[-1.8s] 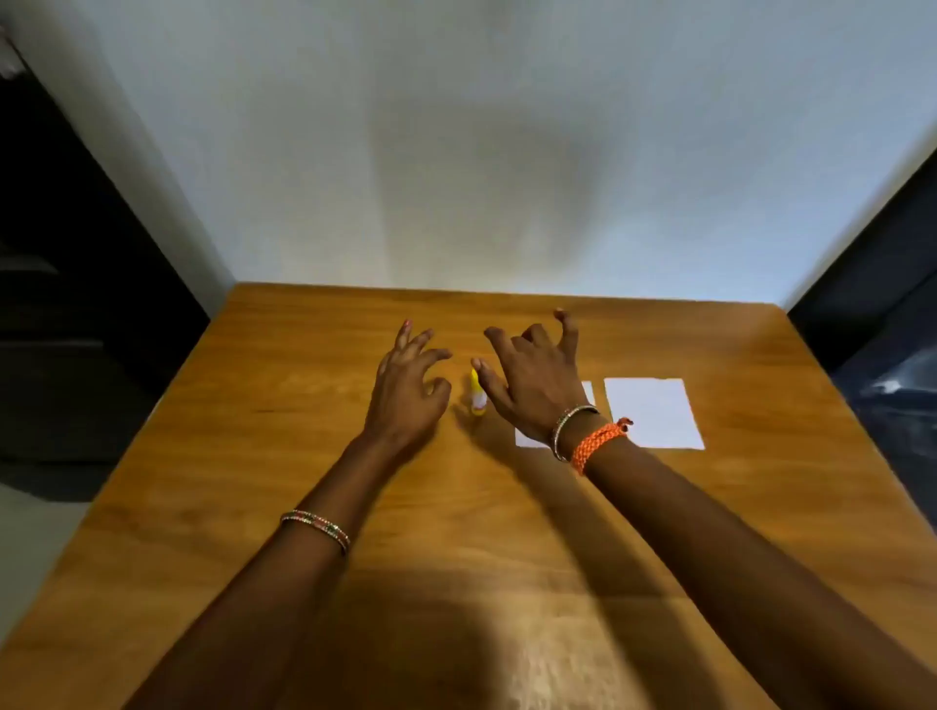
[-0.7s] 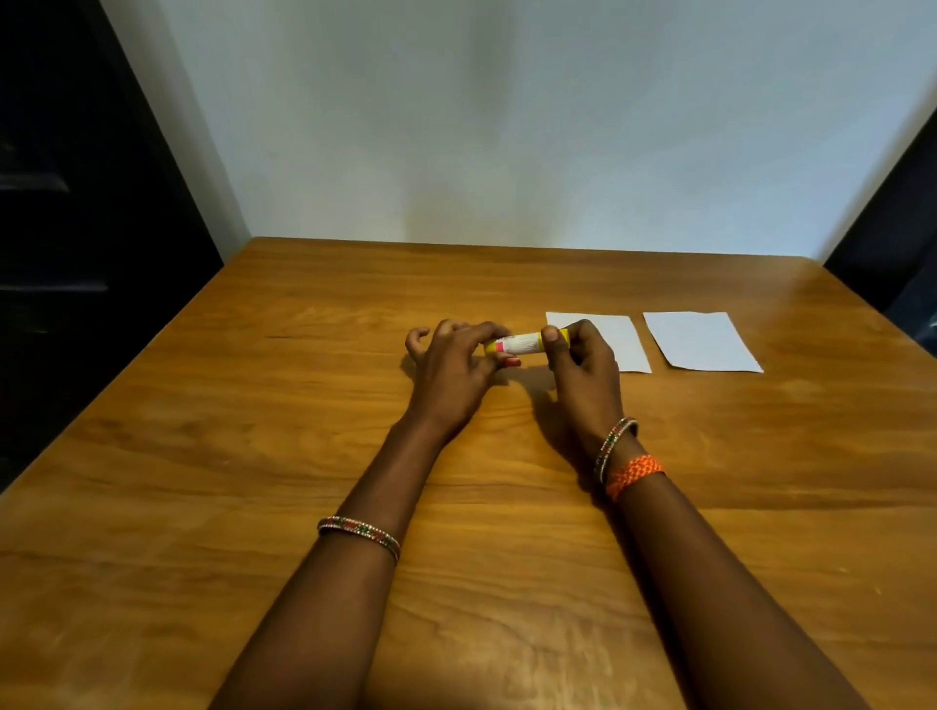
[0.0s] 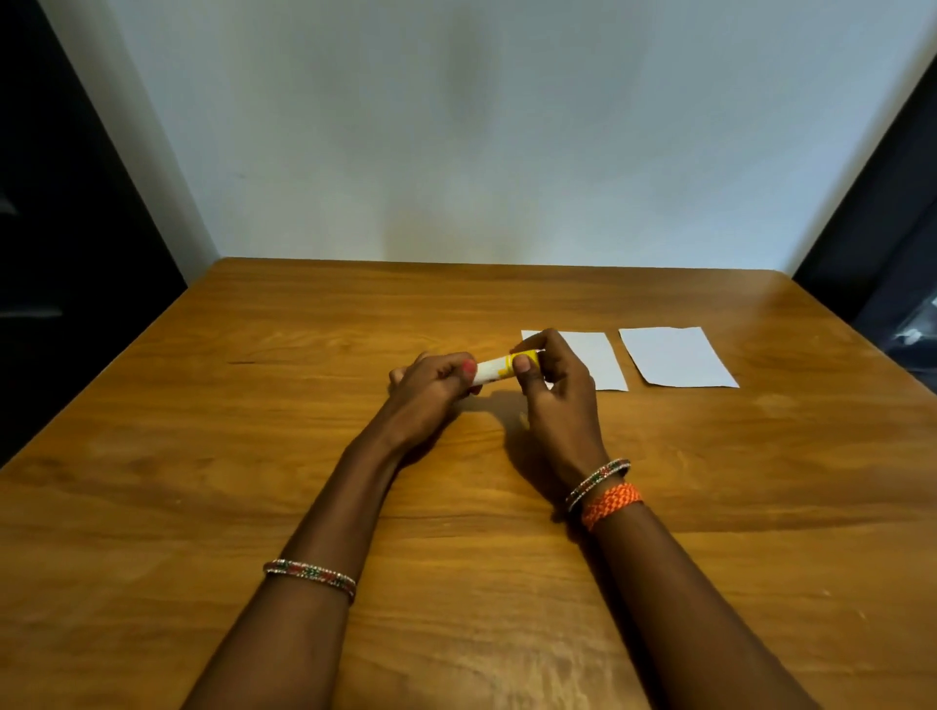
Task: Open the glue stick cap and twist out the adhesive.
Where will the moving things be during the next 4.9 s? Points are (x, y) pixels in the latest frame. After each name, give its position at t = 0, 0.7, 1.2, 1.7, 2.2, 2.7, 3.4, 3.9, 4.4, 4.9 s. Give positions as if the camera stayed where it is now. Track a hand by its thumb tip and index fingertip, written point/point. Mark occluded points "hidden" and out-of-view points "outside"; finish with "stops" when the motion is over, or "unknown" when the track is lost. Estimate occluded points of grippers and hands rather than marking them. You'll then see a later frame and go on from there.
white and yellow glue stick: (489, 370) (482, 377) (447, 392) (432, 411) (395, 379) (351, 348) (380, 360) (454, 394) (429, 409) (433, 408)
yellow glue stick cap: (526, 360) (525, 372) (491, 379) (470, 396) (475, 370) (390, 376) (385, 386) (381, 396) stops
left hand: (482, 356)/(489, 389) (475, 368)/(474, 397) (432, 378)/(446, 406) (436, 404)/(444, 421) (388, 368)/(411, 369) (354, 354)/(346, 340) (381, 359)/(383, 354) (448, 393)/(467, 390) (428, 409)/(443, 395) (433, 415)/(445, 397)
right hand: (515, 353)/(511, 357) (509, 365)/(512, 368) (473, 379)/(478, 371) (457, 393)/(462, 389) (466, 383)/(462, 350) (377, 385)/(389, 362) (403, 409)/(408, 374) (464, 432)/(479, 408) (441, 440)/(459, 430) (467, 417)/(447, 448)

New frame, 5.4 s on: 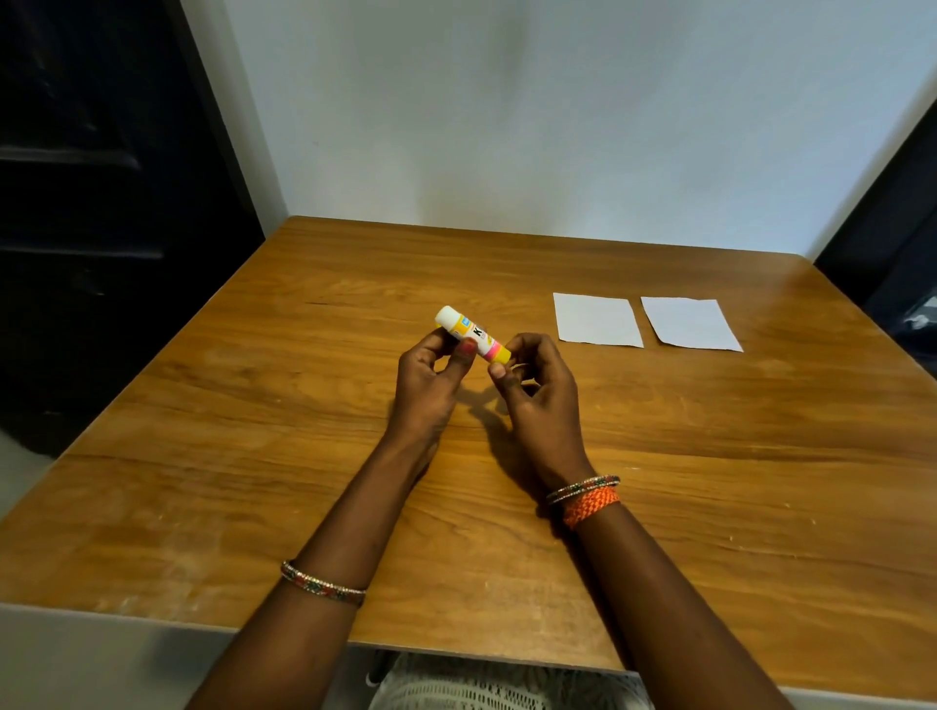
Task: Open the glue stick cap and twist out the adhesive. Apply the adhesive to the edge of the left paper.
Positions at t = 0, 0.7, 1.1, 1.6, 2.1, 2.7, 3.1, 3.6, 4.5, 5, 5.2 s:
white and yellow glue stick: (474, 335) (482, 338) (482, 339) (481, 339) (486, 344) (484, 342) (484, 342) (477, 341) (514, 358) (659, 326) (707, 337)
left hand: (473, 337)/(478, 324) (480, 343)/(493, 335) (481, 344)/(493, 333) (477, 345)/(492, 330) (479, 347)/(492, 341) (481, 350)/(494, 335) (482, 349)/(499, 337) (478, 348)/(494, 337) (517, 373)/(519, 357) (519, 386)/(528, 369) (529, 369)/(544, 364)
right hand: (490, 366)/(501, 349) (510, 353)/(496, 374) (509, 344)/(498, 355) (495, 360)/(484, 365) (500, 371)/(507, 361) (509, 357)/(509, 358) (526, 345)/(495, 383) (505, 365)/(496, 370) (518, 352)/(491, 354) (660, 325)/(653, 322) (701, 326)/(696, 327)

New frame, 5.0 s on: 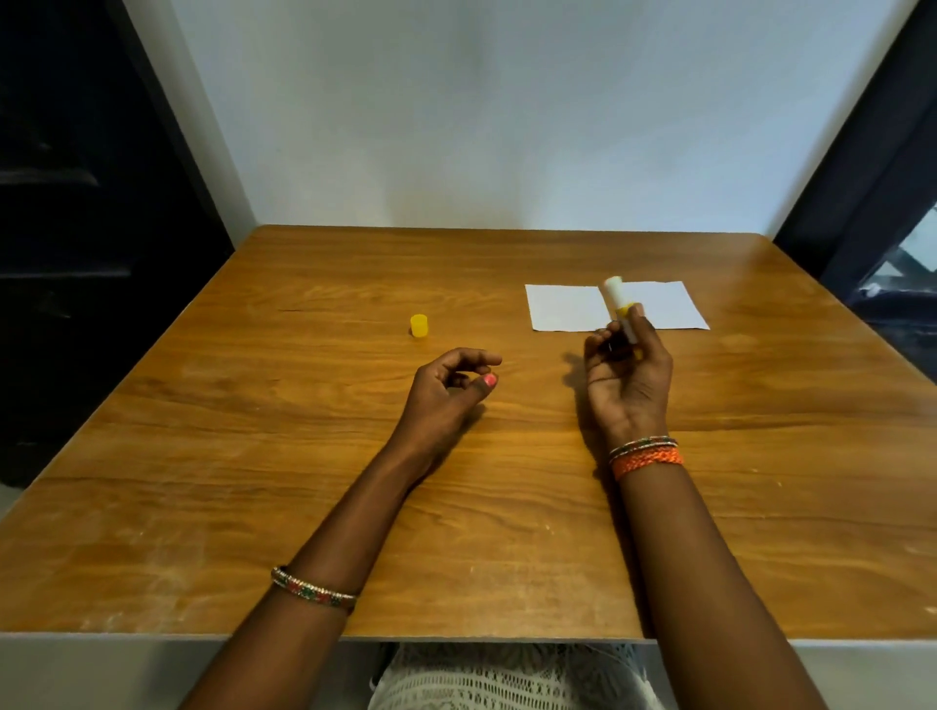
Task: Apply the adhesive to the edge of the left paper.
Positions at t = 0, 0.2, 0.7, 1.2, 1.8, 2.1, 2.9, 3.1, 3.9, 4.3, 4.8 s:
white and yellow glue stick: (624, 309) (670, 317) (660, 324) (623, 332) (544, 364) (536, 354) (506, 352) stops
white paper square: (567, 307) (567, 307) (571, 307) (553, 387) (534, 413) stops
left hand: (493, 377)/(500, 359) (502, 360)/(517, 353) (559, 312)/(564, 302) (535, 412)/(546, 384) (492, 413)/(497, 395) (487, 414)/(491, 398) (493, 411)/(491, 394) stops
right hand: (625, 307)/(617, 305) (664, 306)/(660, 307) (649, 311)/(636, 315) (606, 322)/(611, 327) (524, 368)/(528, 364) (517, 352)/(522, 357) (484, 351)/(498, 356) (487, 354)/(498, 356) (497, 353)/(503, 353) stops

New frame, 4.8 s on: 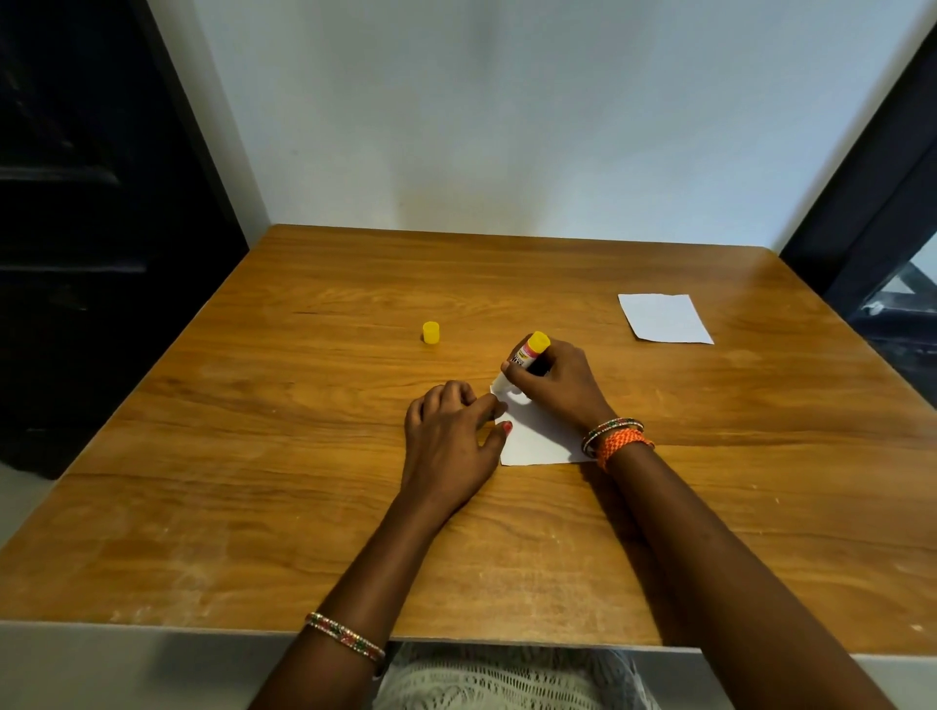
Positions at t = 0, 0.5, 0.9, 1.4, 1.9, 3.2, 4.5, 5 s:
white and yellow glue stick: (521, 362) (538, 360) (554, 360) (576, 363) (598, 363) (603, 365) (603, 358) (584, 355)
left hand: (506, 420)/(500, 407) (507, 419)/(499, 405) (505, 419)/(500, 404) (506, 418)/(500, 402) (506, 420)/(501, 404) (523, 415)/(539, 395) (535, 433)/(547, 401) (533, 431)/(546, 396)
right hand: (506, 363)/(510, 363) (521, 363)/(525, 358) (536, 363)/(542, 357) (558, 365)/(564, 360) (580, 364)/(587, 358) (584, 366)/(590, 356) (586, 369)/(586, 352) (570, 370)/(575, 350)

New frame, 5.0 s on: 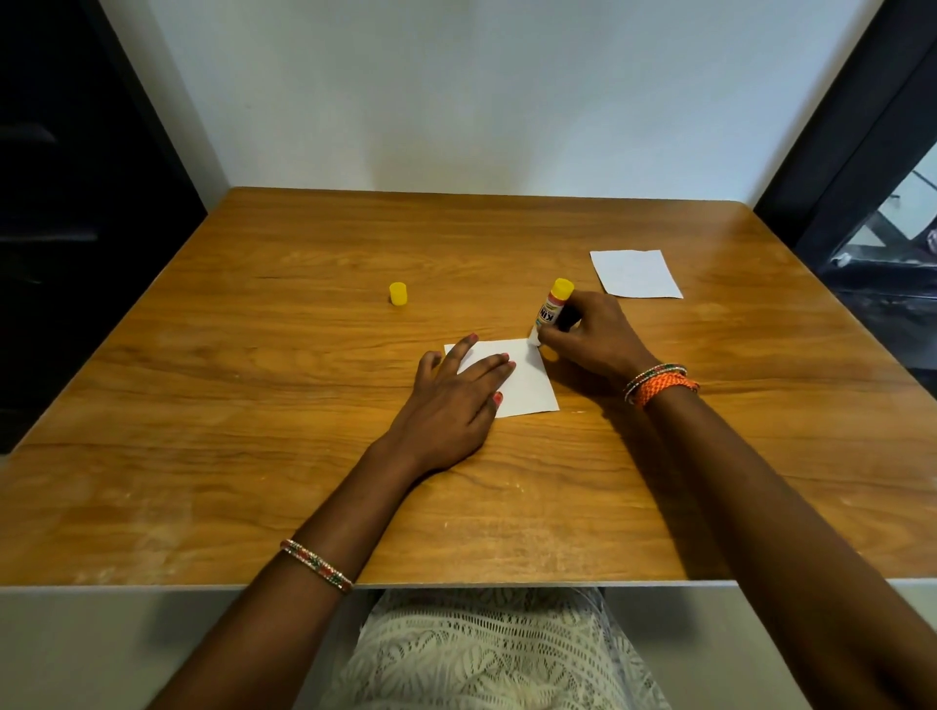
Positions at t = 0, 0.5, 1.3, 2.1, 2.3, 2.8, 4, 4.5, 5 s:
white and yellow glue stick: (550, 310) (548, 313) (555, 331) (564, 358) (568, 360) (582, 333) (574, 340) (570, 355) (559, 379)
right hand: (537, 326)/(542, 306) (537, 328)/(542, 306) (541, 346)/(548, 323) (549, 378)/(550, 353) (555, 377)/(552, 361) (568, 342)/(569, 333) (559, 354)/(562, 333) (553, 372)/(555, 347) (543, 398)/(545, 379)

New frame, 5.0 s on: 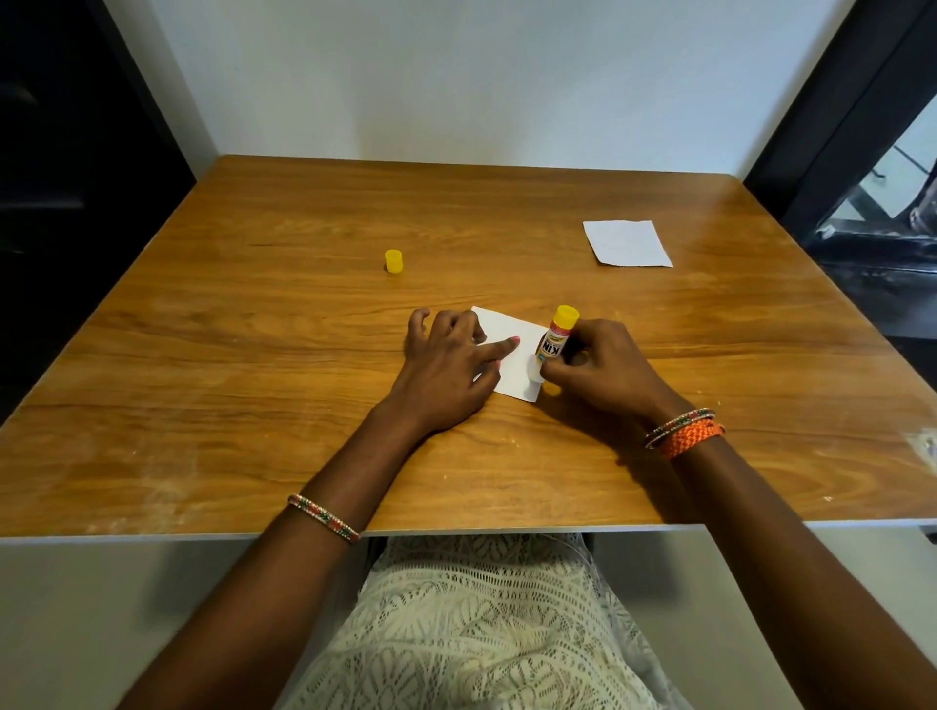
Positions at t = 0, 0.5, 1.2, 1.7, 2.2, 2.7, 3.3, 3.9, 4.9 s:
white and yellow glue stick: (553, 341) (545, 355) (590, 317) (591, 315) (559, 303) (560, 308) (565, 331) (567, 364) (554, 273)
white paper square: (504, 354) (503, 354) (507, 360) (510, 372) stops
left hand: (498, 357)/(517, 333) (498, 356)/(516, 334) (498, 369)/(521, 326) (513, 364)/(512, 338) (510, 379)/(512, 336) (511, 378)/(518, 338) (510, 377)/(518, 340) (511, 378)/(517, 342) (492, 344)/(494, 338)
right hand: (538, 359)/(539, 341) (528, 377)/(531, 366) (577, 317)/(570, 330) (575, 319)/(573, 310) (542, 319)/(548, 295) (544, 321)/(551, 298) (546, 350)/(548, 325) (550, 387)/(546, 364) (533, 284)/(543, 268)

